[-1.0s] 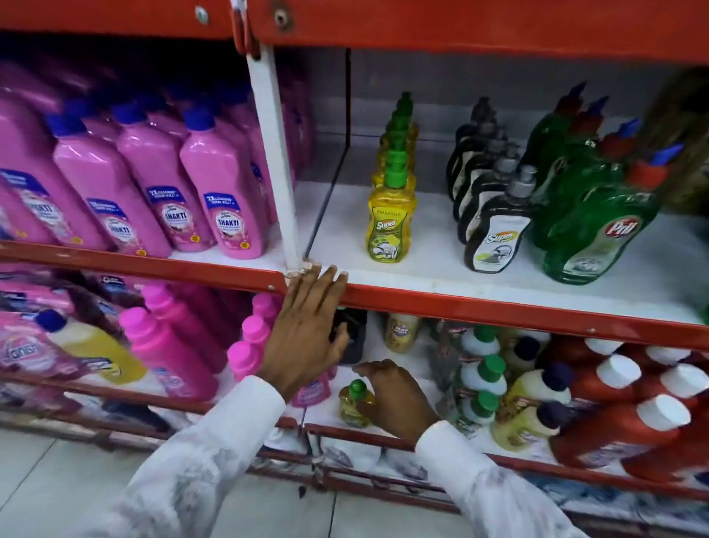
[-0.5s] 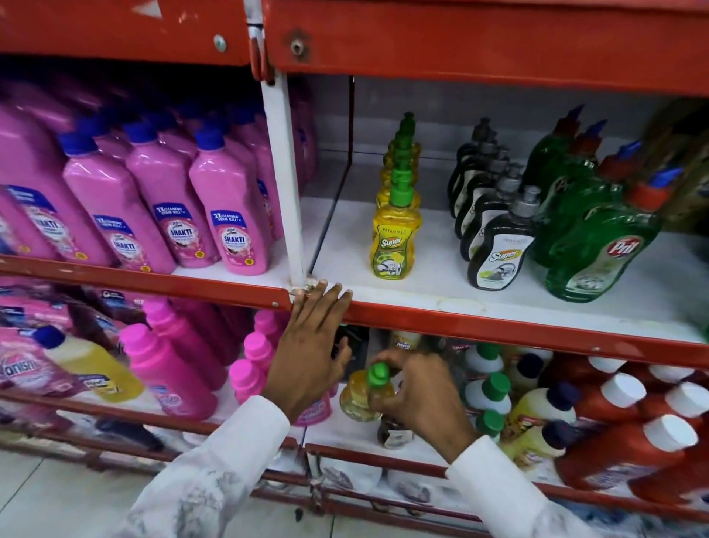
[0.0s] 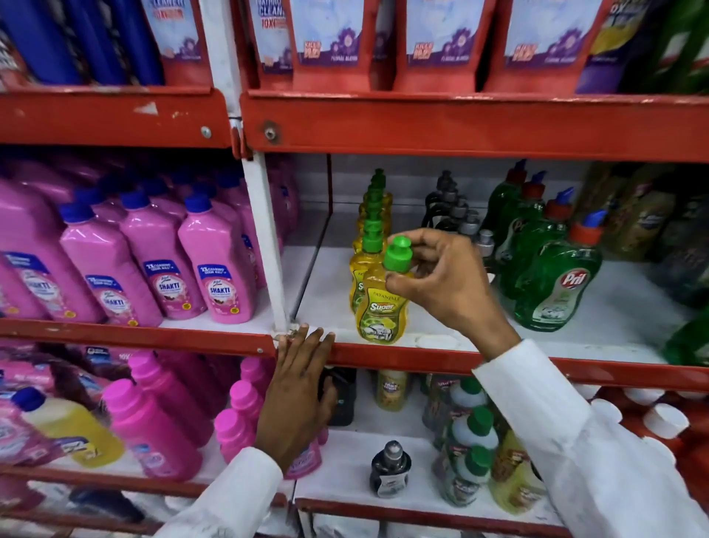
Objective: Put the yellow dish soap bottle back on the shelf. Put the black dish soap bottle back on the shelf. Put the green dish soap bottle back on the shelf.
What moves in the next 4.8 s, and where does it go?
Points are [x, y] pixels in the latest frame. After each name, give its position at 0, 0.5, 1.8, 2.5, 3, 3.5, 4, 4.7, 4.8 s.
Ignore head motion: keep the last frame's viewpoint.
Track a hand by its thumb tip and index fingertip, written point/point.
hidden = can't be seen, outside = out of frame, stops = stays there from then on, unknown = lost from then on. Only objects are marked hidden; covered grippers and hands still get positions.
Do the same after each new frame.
yellow dish soap bottle with green cap: [382, 302] [364, 303] stops
black dish soap bottle with grey cap: [390, 470] [390, 470] [446, 424] [480, 312] stops
green Pril dish soap bottle: [691, 342] [691, 342] [691, 342] [691, 342] [691, 342] outside [663, 301] [572, 304] [572, 304]
left hand: [330, 380]/[330, 334] [338, 389]/[332, 336] [395, 383]/[404, 347] [424, 392]/[425, 345] [466, 403]/[462, 353] [527, 415]/[515, 360] [530, 411]/[517, 359] [559, 362]/[538, 320] [566, 348]/[546, 308]
right hand: [382, 281]/[388, 248] [356, 288]/[363, 257] [440, 414]/[448, 401] [475, 284]/[477, 270] [523, 306]/[538, 278] [689, 330]/outside [614, 310]/[673, 301] [583, 341]/[612, 300] [590, 343]/[602, 303]

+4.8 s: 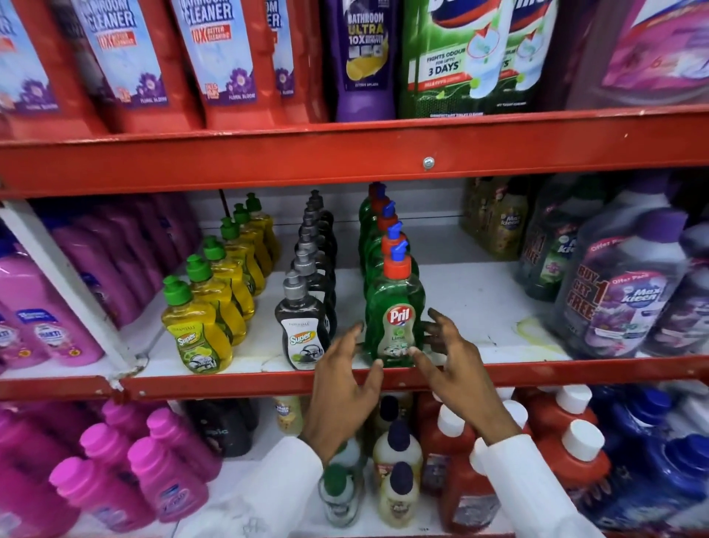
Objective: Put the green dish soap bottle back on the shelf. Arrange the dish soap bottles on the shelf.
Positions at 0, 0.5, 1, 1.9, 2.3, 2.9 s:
left hand: [381, 359]/[367, 320] [383, 351]/[373, 321] [281, 345]/[272, 327] [261, 356]/[263, 332] [174, 355]/[165, 330] [184, 359]/[183, 327]
right hand: [410, 351]/[428, 309] [415, 345]/[420, 321] [347, 361]/[345, 339] [321, 352]/[325, 334] [217, 359]/[219, 326] [218, 358]/[223, 334]

